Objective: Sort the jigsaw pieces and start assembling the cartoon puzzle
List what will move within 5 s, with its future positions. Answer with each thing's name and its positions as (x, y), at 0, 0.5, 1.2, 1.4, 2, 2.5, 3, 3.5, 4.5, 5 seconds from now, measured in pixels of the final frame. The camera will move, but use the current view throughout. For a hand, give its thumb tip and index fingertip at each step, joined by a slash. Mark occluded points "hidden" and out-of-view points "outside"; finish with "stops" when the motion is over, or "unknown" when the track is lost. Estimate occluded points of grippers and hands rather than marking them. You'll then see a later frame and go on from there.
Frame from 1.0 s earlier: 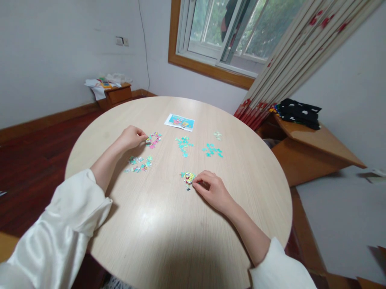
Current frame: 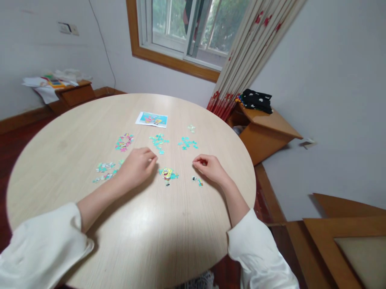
jigsaw piece with black shoe print: (194, 178) (194, 177) (188, 166) (185, 158) (175, 154) (170, 153) (163, 146) (163, 147) (167, 150) (167, 150)
left hand: (156, 158)/(156, 163) (180, 190)/(178, 174) (162, 160)/(163, 163) (160, 159)/(161, 163) (174, 152)/(171, 155) (169, 154)/(171, 151) (162, 148)/(163, 146) (162, 148)/(161, 147) (165, 150)/(165, 151) (165, 150)/(165, 152)
right hand: (194, 164)/(194, 166) (192, 178)/(193, 177) (186, 164)/(189, 162) (183, 156)/(184, 154) (176, 153)/(176, 151) (179, 149)/(177, 148) (185, 147)/(183, 146) stops

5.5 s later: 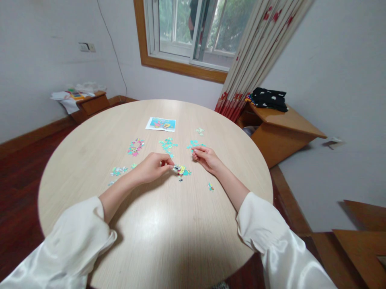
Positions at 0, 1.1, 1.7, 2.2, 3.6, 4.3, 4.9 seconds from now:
jigsaw piece with black shoe print: (176, 169) (178, 179) stops
teal and yellow jigsaw piece: (211, 187) (211, 187) (211, 187) (211, 187) (211, 187) (211, 187) (206, 180)
left hand: (173, 167)/(173, 171) (176, 177)/(176, 181) (173, 178)/(175, 181) (174, 178)/(174, 182) (176, 177)/(177, 181) (174, 177)/(183, 181) (167, 161)/(173, 162)
right hand: (194, 151)/(192, 150) (194, 151)/(192, 150) (185, 163)/(185, 159) (184, 181)/(177, 169) (184, 182)/(177, 171) (206, 178)/(206, 174) (205, 185)/(204, 182)

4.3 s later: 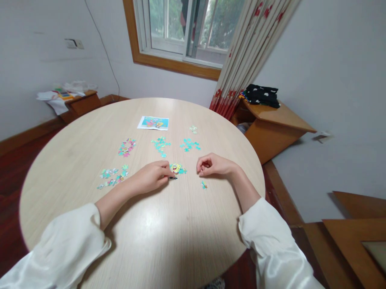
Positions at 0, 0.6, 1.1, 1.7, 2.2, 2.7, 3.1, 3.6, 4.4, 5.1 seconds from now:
teal and yellow jigsaw piece: (204, 185) (200, 178) (199, 177) (197, 176) (176, 164) (170, 169) (170, 168) (171, 169) (171, 169) (171, 173)
left hand: (166, 177)/(176, 181) (159, 161)/(166, 162) (172, 177)/(171, 168) (166, 162)/(167, 161) (165, 166)/(167, 168) (168, 168)/(169, 172) (168, 168)/(169, 174) (166, 169)/(167, 174) (167, 169)/(166, 174) (164, 172)/(171, 175)
right hand: (199, 176)/(199, 173) (198, 184)/(197, 180) (198, 183)/(198, 176) (197, 182)/(196, 177) (175, 163)/(177, 163) (170, 169)/(170, 170) (169, 168)/(169, 169) (170, 167)/(169, 167) (173, 167)/(170, 165) (182, 160)/(179, 160)

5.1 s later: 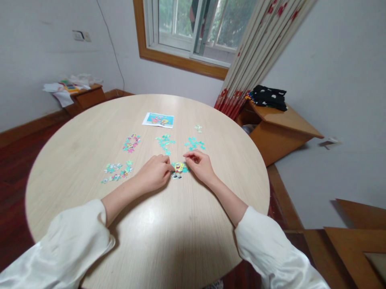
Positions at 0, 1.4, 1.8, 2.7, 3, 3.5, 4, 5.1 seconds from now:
left hand: (168, 169)/(174, 173) (155, 148)/(156, 152) (120, 136)/(118, 142) (121, 143)/(120, 146) (121, 141)/(117, 147) (121, 141)/(117, 147) (120, 143)/(120, 143) (155, 152)/(160, 152)
right hand: (187, 159)/(183, 159) (205, 152)/(199, 150) (205, 152)/(199, 150) (205, 153)/(199, 151) (205, 153)/(199, 151) (204, 153)/(199, 151) (203, 154)/(197, 153) (206, 135)/(200, 131)

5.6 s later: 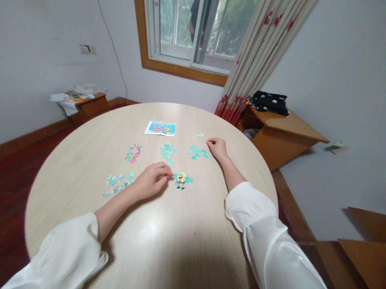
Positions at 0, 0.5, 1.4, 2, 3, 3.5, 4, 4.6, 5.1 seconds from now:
pale green jigsaw piece: (208, 142) (212, 142) (195, 172) (195, 178) (188, 181) (186, 185) (189, 178) (186, 185) (185, 186)
left hand: (167, 176)/(175, 180) (168, 192)/(187, 186) (168, 188)/(185, 186) (167, 188)/(182, 190) (167, 191)/(184, 191) stops
right hand: (207, 142)/(205, 143) (210, 144)/(209, 140) (195, 170)/(193, 166) (193, 174)/(193, 172) (189, 180)/(188, 180) (185, 185)/(187, 185) (190, 176)/(191, 176) (186, 184)/(188, 184) (184, 185)/(187, 187)

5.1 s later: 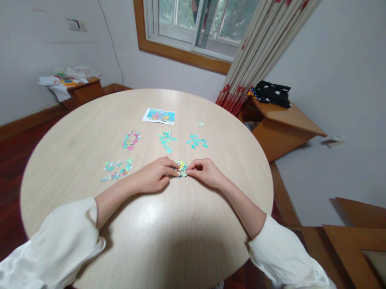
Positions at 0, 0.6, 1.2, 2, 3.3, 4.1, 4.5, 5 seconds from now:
left hand: (165, 177)/(182, 180) (165, 177)/(181, 179) (165, 176)/(181, 179) (169, 176)/(183, 177) stops
right hand: (183, 172)/(186, 174) (186, 174)/(188, 177) (186, 175)/(189, 176) (187, 174)/(186, 178) (194, 160)/(192, 161) stops

